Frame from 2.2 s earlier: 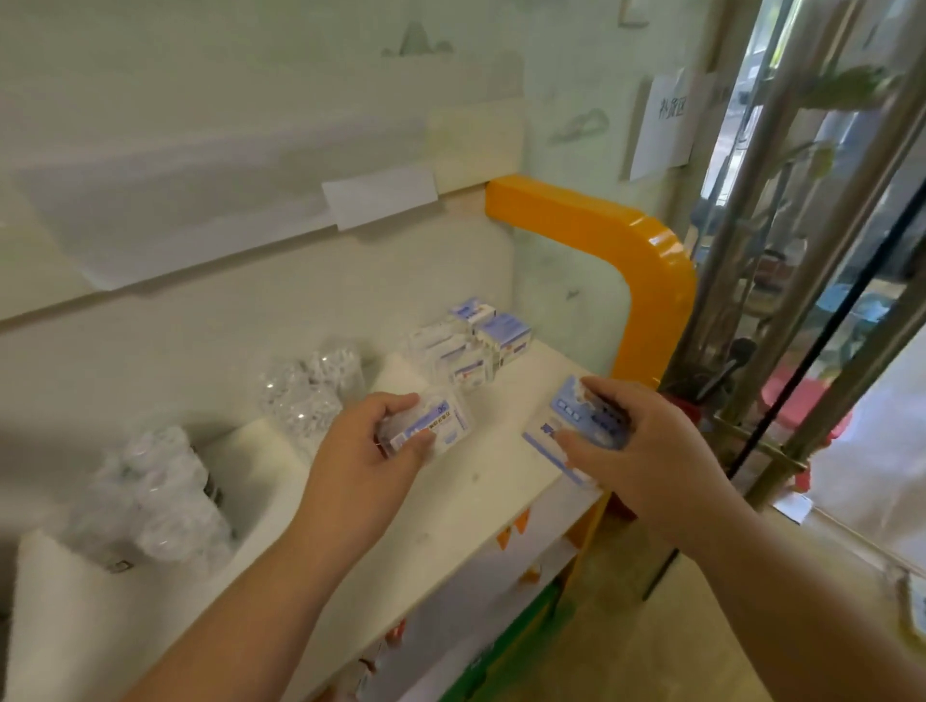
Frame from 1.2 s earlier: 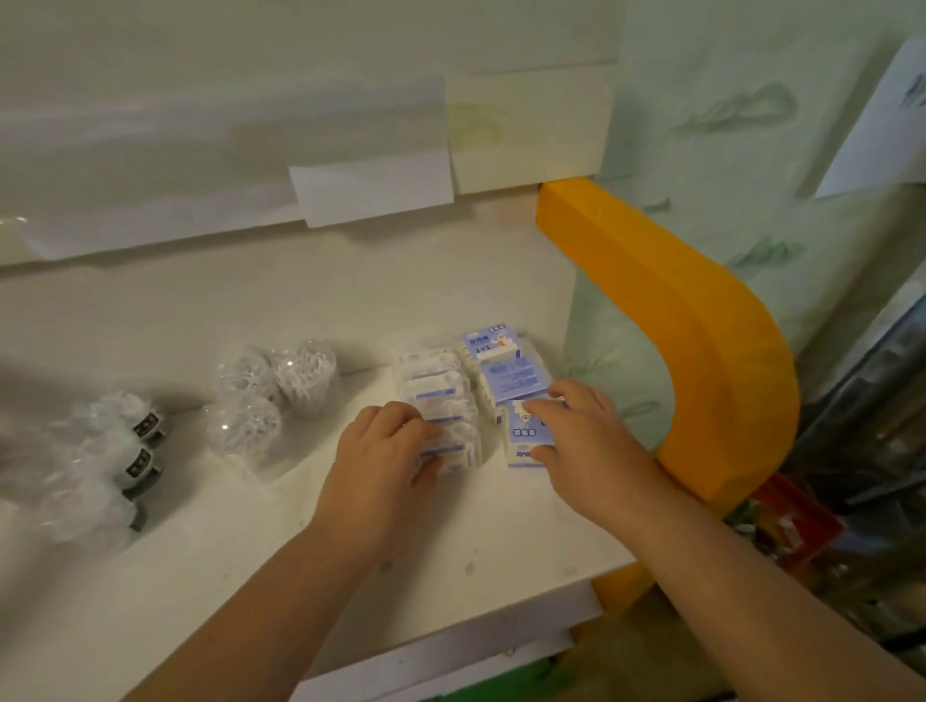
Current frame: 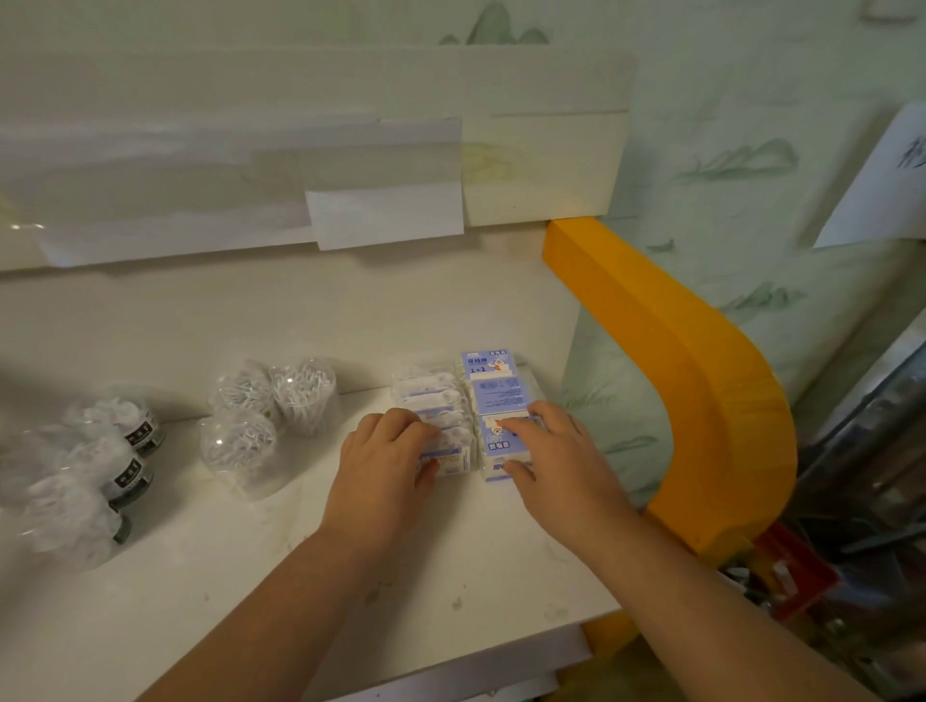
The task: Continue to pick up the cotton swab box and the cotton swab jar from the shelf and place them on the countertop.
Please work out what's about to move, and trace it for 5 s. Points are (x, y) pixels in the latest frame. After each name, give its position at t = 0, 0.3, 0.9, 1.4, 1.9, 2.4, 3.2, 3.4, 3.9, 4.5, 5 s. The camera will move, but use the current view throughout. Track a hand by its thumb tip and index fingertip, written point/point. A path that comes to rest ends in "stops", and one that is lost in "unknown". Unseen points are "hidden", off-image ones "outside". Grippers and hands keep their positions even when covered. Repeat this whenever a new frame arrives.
left hand: (430, 475)/(431, 443) (422, 459)/(411, 424) outside outside unknown
right hand: (505, 455)/(504, 414) (498, 449)/(501, 408) (241, 442)/(247, 395) outside unknown

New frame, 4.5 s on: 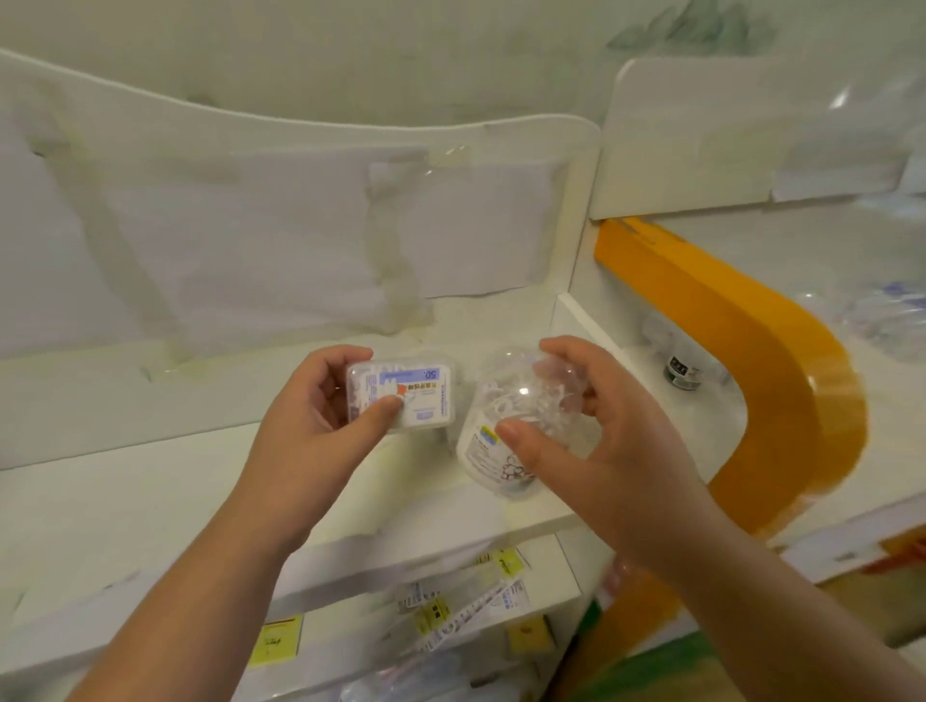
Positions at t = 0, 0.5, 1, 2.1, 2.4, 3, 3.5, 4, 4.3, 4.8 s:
clear flat cotton swab box: (401, 394) (730, 391) outside (867, 306) (855, 314) (906, 310) (925, 356) (920, 363) stops
domed clear cotton swab jar: (517, 421) (812, 441) outside (905, 343) (871, 331) outside stops
left hand: (393, 399)/(375, 356) (744, 402)/(730, 338) outside (895, 305)/(894, 279) (883, 312)/(885, 286) outside outside outside outside outside
right hand: (502, 433)/(536, 340) outside outside (921, 343)/(917, 306) (877, 338)/(867, 301) outside outside outside outside outside

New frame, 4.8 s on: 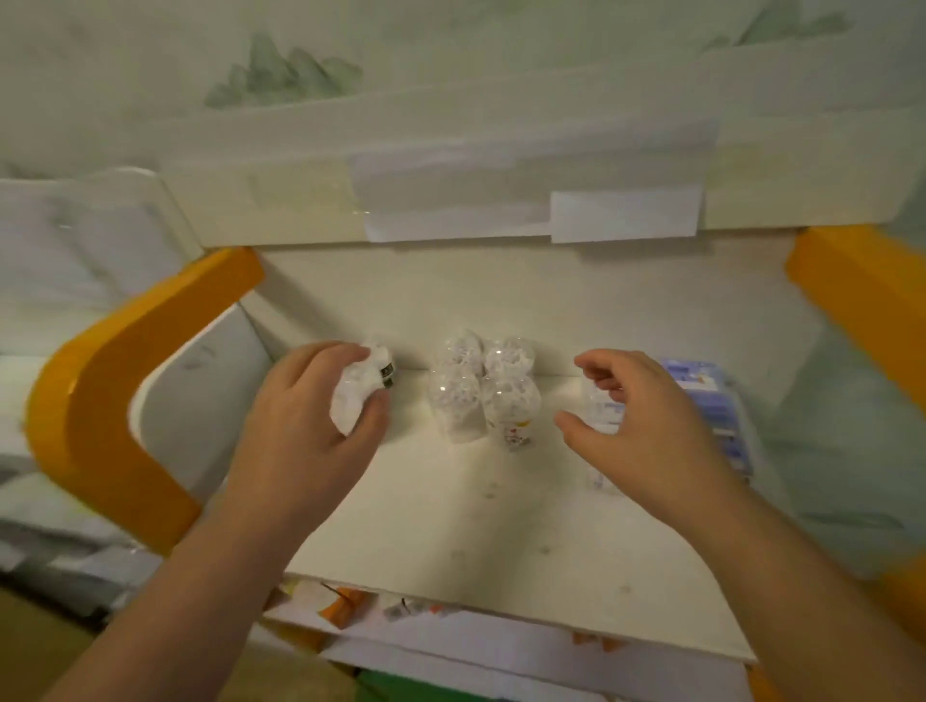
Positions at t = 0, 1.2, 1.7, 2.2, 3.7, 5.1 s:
domed clear cotton swab jar: hidden (108, 355) (108, 355) (108, 355) outside outside
domed clear cotton swab jar: hidden (115, 373) (115, 373) (115, 373) (84, 368) (27, 579)
left hand: (378, 393)/(368, 351) outside outside (19, 361)/(23, 319) outside outside
right hand: (557, 417)/(571, 362) outside outside outside (40, 376)/(72, 339) outside/(33, 500)

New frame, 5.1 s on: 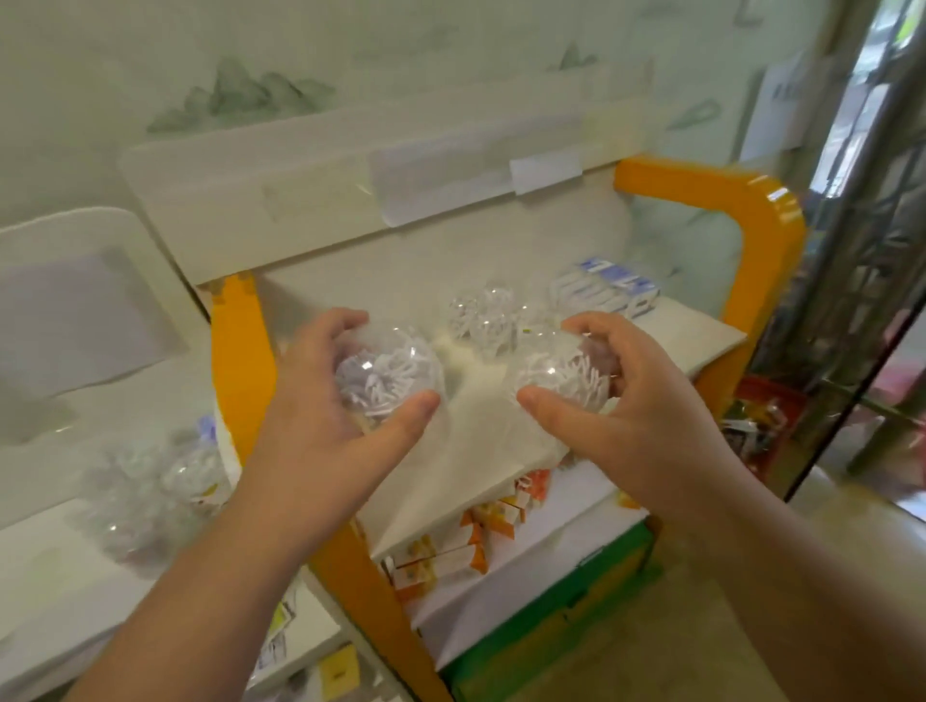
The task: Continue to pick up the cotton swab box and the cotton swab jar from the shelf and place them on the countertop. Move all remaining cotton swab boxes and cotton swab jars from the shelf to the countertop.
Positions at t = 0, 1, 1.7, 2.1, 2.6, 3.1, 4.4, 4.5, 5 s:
domed clear cotton swab jar: (388, 376) (494, 329) (512, 350) stops
domed clear cotton swab jar: (564, 376) (571, 329) (546, 334) (549, 333) stops
black-label cotton swab jar: (122, 512) (122, 512) (122, 512) (122, 512) (122, 512) (122, 512) (122, 512) (122, 512) (99, 506)
left hand: (440, 394)/(369, 311) (526, 334)/(490, 296) (548, 356)/(508, 318) (549, 358)/(502, 318) (543, 331)/(492, 279) (359, 347)/(290, 302) outside outside outside
right hand: (524, 396)/(560, 315) (564, 334)/(568, 294) (549, 340)/(540, 301) (556, 341)/(546, 297) (557, 301)/(545, 260) (461, 320)/(442, 273) (25, 538)/(37, 487) (47, 522)/(71, 474) (44, 527)/(77, 487)

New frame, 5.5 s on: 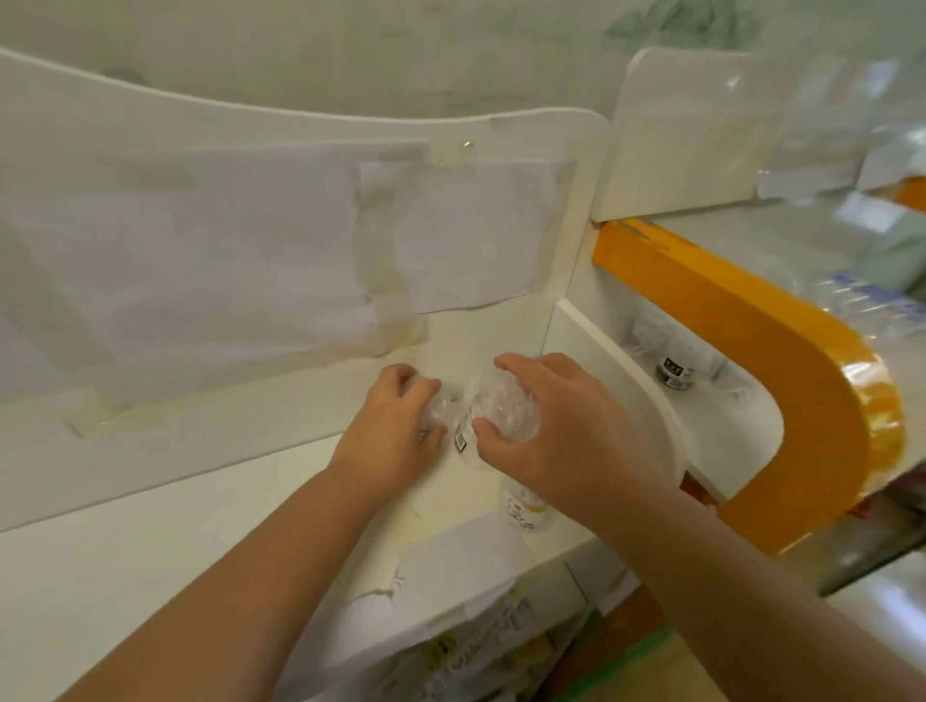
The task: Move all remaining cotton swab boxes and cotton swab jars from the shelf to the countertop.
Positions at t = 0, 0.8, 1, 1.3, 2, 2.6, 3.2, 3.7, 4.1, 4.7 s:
black-label cotton swab jar: (441, 410) (454, 469) (589, 521) outside outside (789, 377) (735, 384) (749, 383) (879, 366) hidden
black-label cotton swab jar: (495, 415) (626, 439) (750, 523) outside outside (773, 388) (736, 411) (731, 408) (721, 397) (721, 397)
left hand: (440, 433)/(433, 388) (507, 477)/(458, 407) (665, 534)/(606, 440) outside outside (817, 381)/(785, 338) (756, 390)/(728, 360) (760, 394)/(749, 351) (876, 372)/(867, 308) (923, 444)/(897, 358)
right hand: (472, 421)/(493, 350) (652, 499)/(669, 394) (867, 610)/(826, 450) outside outside (859, 393)/(836, 340) (827, 419)/(806, 375) (839, 413)/(809, 360) (895, 368)/(866, 322) outside

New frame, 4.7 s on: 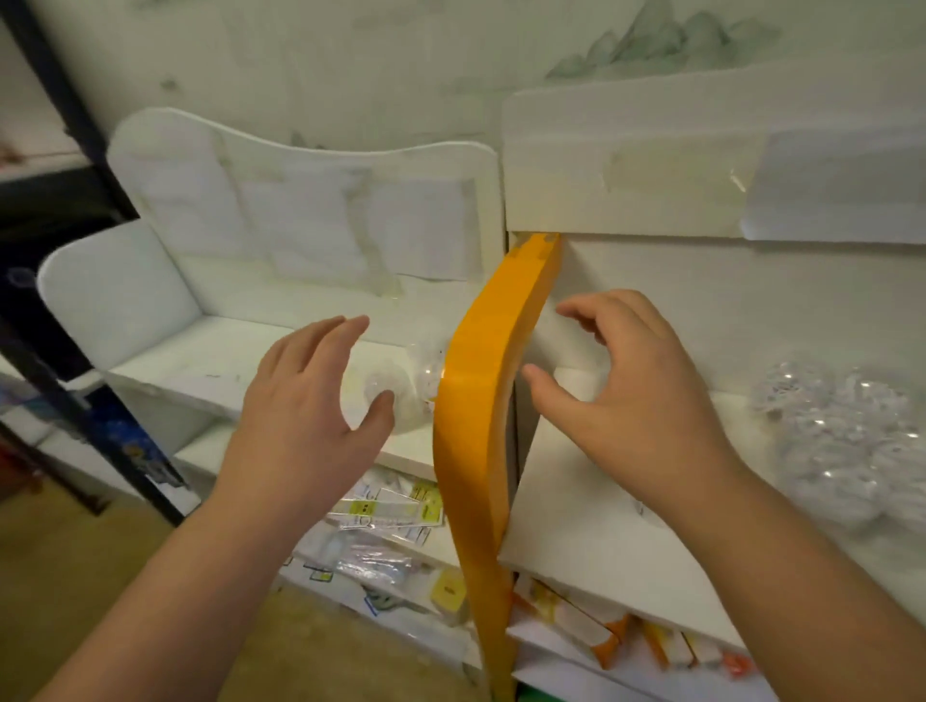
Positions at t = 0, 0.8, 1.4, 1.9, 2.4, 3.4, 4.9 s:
domed clear cotton swab jar: (391, 398) (391, 398) (371, 392) (374, 389) (374, 403) (345, 492) (829, 550)
small clear cotton swab jar: (425, 354) (425, 354) (425, 354) (425, 354) (404, 345) (287, 410) (639, 408)
left hand: (389, 391)/(363, 311) (251, 376)/(251, 324) (308, 337)/(316, 296) (388, 354)/(407, 316) (394, 358)/(406, 318) (280, 436)/(289, 372) (676, 432)/(647, 364)
right hand: (530, 367)/(553, 306) (319, 390)/(348, 350) (329, 388)/(365, 353) (316, 373)/(368, 343) (311, 383)/(365, 354) (224, 499)/(331, 436) (799, 562)/(865, 496)

